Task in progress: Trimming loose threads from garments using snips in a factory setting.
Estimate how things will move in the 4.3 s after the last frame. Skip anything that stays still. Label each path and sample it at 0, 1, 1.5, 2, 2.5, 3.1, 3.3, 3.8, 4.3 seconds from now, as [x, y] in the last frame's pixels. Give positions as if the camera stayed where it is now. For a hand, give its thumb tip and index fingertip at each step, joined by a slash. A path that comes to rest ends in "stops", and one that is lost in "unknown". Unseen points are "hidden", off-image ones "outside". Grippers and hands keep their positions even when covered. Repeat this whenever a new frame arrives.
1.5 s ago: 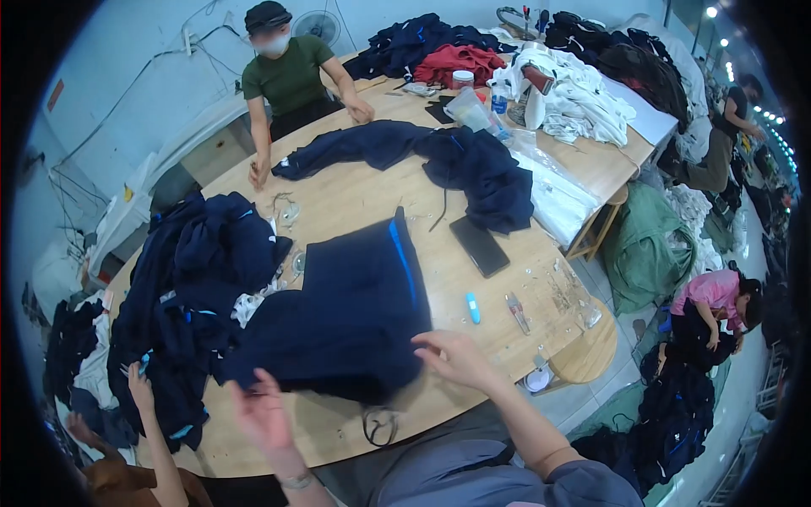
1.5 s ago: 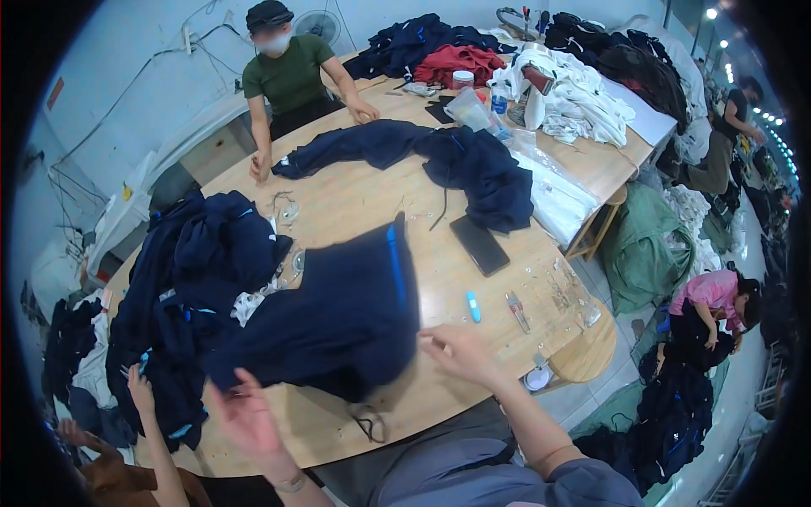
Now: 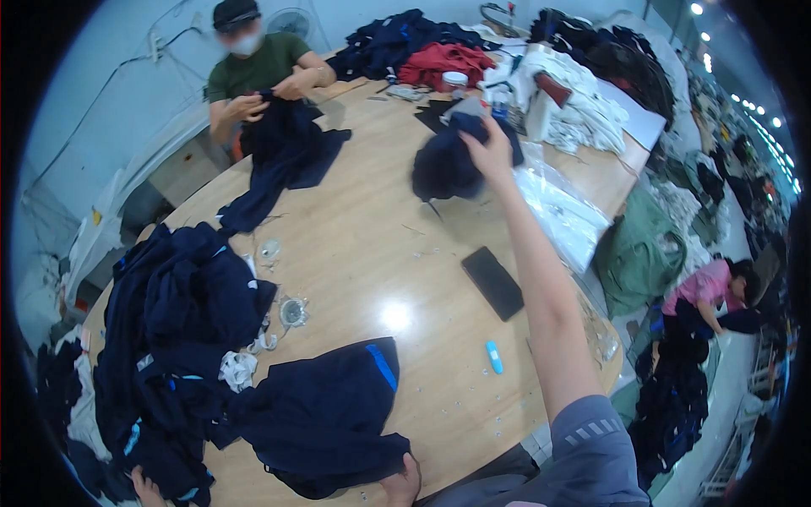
navy shorts with blue stripe: [324, 418] [312, 432] [316, 467] [319, 466] [308, 472] [308, 468] stops
navy shorts with blue stripe: [456, 160] [331, 319] stops
red-handled thread snips: [549, 366] [549, 366] [530, 365] [457, 467] outside outside outside outside outside
left hand: [408, 457]/[402, 451] [332, 447]/[331, 431] [337, 492]/[347, 481] [348, 486]/[356, 478] [359, 488]/[380, 492] [372, 486]/[388, 487] [363, 486]/[380, 490] [359, 490]/[374, 489] [357, 490]/[376, 493]
right hand: [461, 136]/[474, 121] [549, 343]/[556, 334] [521, 349]/[534, 342] [428, 433]/[431, 426] [387, 484]/[399, 477] [389, 484]/[397, 482] [407, 482]/[413, 481] [397, 484]/[409, 469] [395, 483]/[405, 467]

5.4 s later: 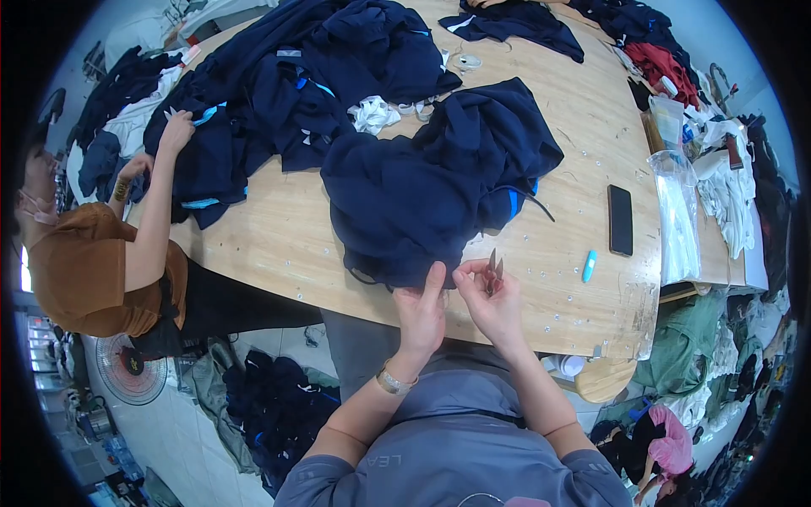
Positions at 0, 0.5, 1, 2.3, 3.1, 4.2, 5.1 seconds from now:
red-handled thread snips: [493, 274] [490, 268] [495, 261] [470, 277] [466, 283] [494, 274] [491, 274]
right hand: [458, 275]/[460, 273] [461, 274]/[462, 273] [463, 267]/[463, 272] [457, 288]/[475, 280] [454, 294]/[472, 283] [463, 285]/[477, 280] [468, 277]/[479, 244]

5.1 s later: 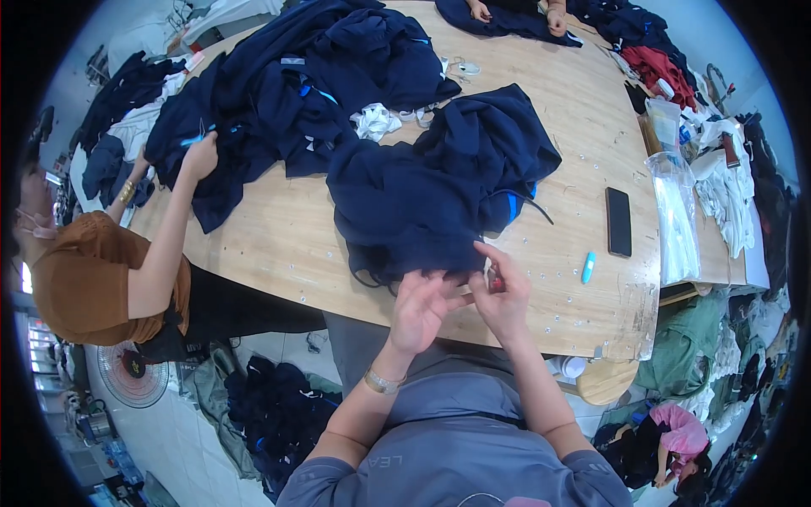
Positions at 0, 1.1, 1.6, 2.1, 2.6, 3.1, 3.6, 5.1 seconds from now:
navy shorts with blue stripe: [405, 212] [416, 229] stops
red-handled thread snips: [490, 275] [514, 243] [508, 254] [482, 282] [485, 286] [471, 273] stops
left hand: [428, 272]/[449, 260] [442, 275]/[443, 281] [409, 254]/[421, 252] [432, 259]/[434, 241] [420, 245]/[418, 231] [424, 244]/[424, 235] [435, 249]/[424, 232] [434, 244]/[416, 224]
right hand: [469, 278]/[478, 246] [496, 236]/[496, 247] [488, 244]/[493, 254] [460, 277]/[467, 276] [463, 299]/[478, 279] [463, 283]/[483, 271] stops

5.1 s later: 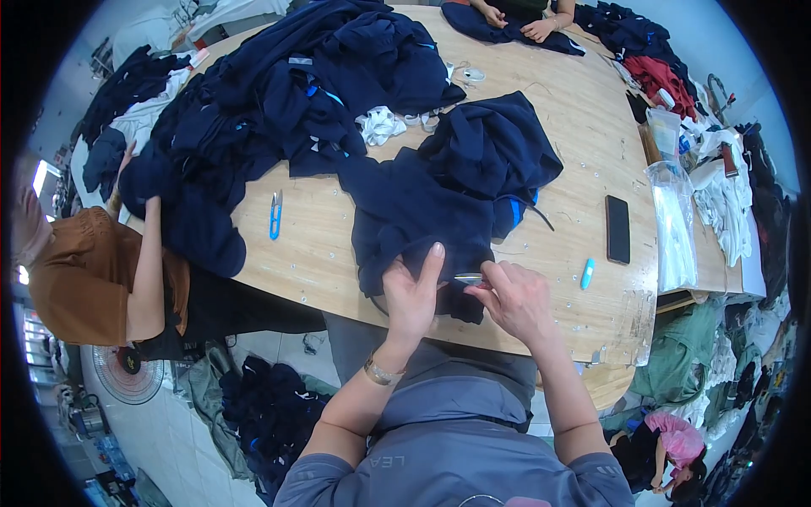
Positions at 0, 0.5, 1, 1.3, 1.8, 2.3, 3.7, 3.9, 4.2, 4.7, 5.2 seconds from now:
red-handled thread snips: [475, 279] [492, 264] [492, 290] [486, 294] [512, 263] [503, 312] [472, 268] [490, 255] [485, 244] [495, 264] [465, 335]
left hand: [439, 247]/[422, 226] [436, 248]/[429, 233] [449, 260]/[441, 236] [433, 245]/[428, 226] [457, 259]/[438, 233] [436, 243]/[431, 233] [433, 241]/[438, 230] [436, 243]/[437, 233] [454, 256]/[450, 236] [445, 257]/[442, 237] [436, 245]/[440, 237]
right hand: [466, 291]/[488, 278] [478, 274]/[493, 268] [465, 277]/[472, 267] [458, 298]/[470, 280] [477, 258]/[476, 255] [462, 318]/[462, 313] [468, 279]/[492, 269] [479, 270]/[498, 267] [468, 252]/[483, 256] [465, 253]/[470, 235] [462, 314]/[459, 298]

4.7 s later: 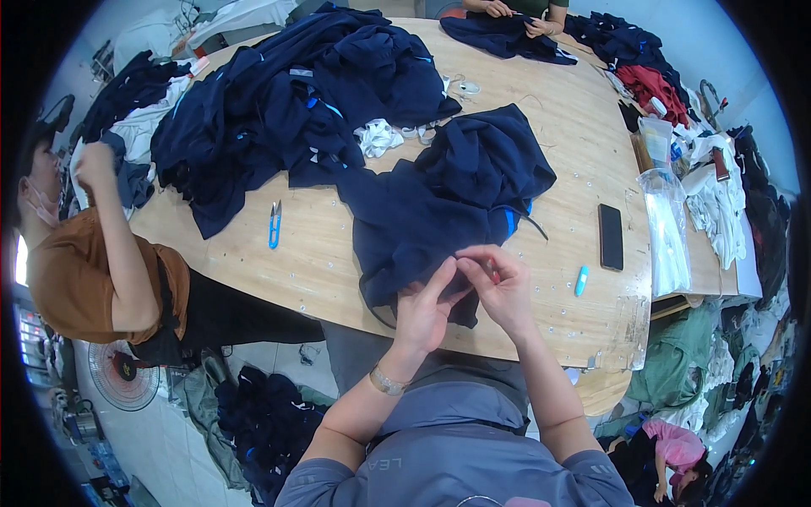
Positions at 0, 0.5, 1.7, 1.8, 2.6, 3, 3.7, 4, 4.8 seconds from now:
red-handled thread snips: [492, 273] [463, 341] [481, 275] [479, 274] [483, 272] [480, 278] [486, 267] [468, 291] [491, 273]
right hand: [463, 262]/[467, 245] [460, 322]/[457, 305] [471, 286]/[497, 278] [468, 287]/[497, 278] [470, 285]/[497, 276] [469, 292]/[494, 279] [473, 280]/[497, 274] [459, 278]/[465, 261] [474, 282]/[497, 279]

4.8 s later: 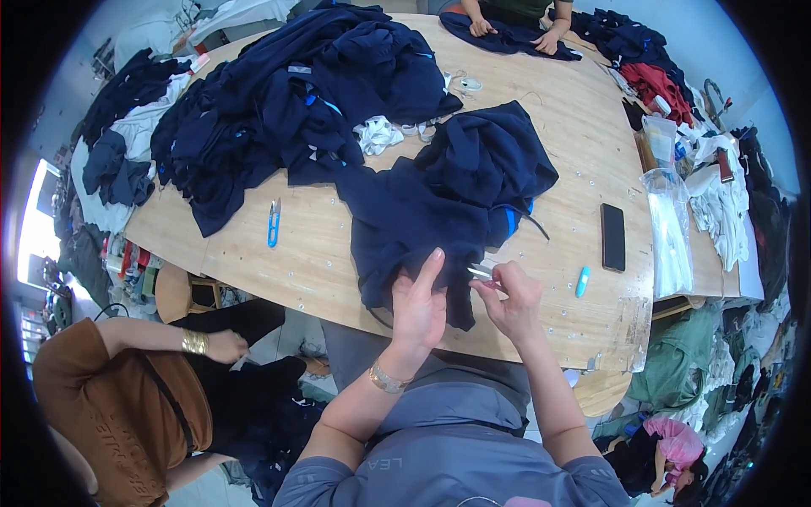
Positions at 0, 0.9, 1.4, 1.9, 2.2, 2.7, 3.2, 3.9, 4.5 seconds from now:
red-handled thread snips: [488, 274] [478, 272] [480, 271] [478, 270] [500, 259] [467, 301] [487, 271] [457, 328] [494, 264]
left hand: [437, 255]/[430, 235] [442, 258]/[437, 240] [441, 258]/[434, 242] [440, 260]/[434, 241] [441, 260]/[428, 241] [443, 263]/[431, 244] [434, 258]/[423, 239] [444, 259]/[430, 246] [460, 273]/[455, 262]
right hand: [471, 283]/[494, 279] [464, 282]/[490, 277] [460, 280]/[483, 271] [465, 280]/[492, 275] [478, 271]/[498, 273] [456, 303]/[463, 300] [476, 280]/[491, 274] [455, 318]/[451, 304] [474, 270]/[473, 264]

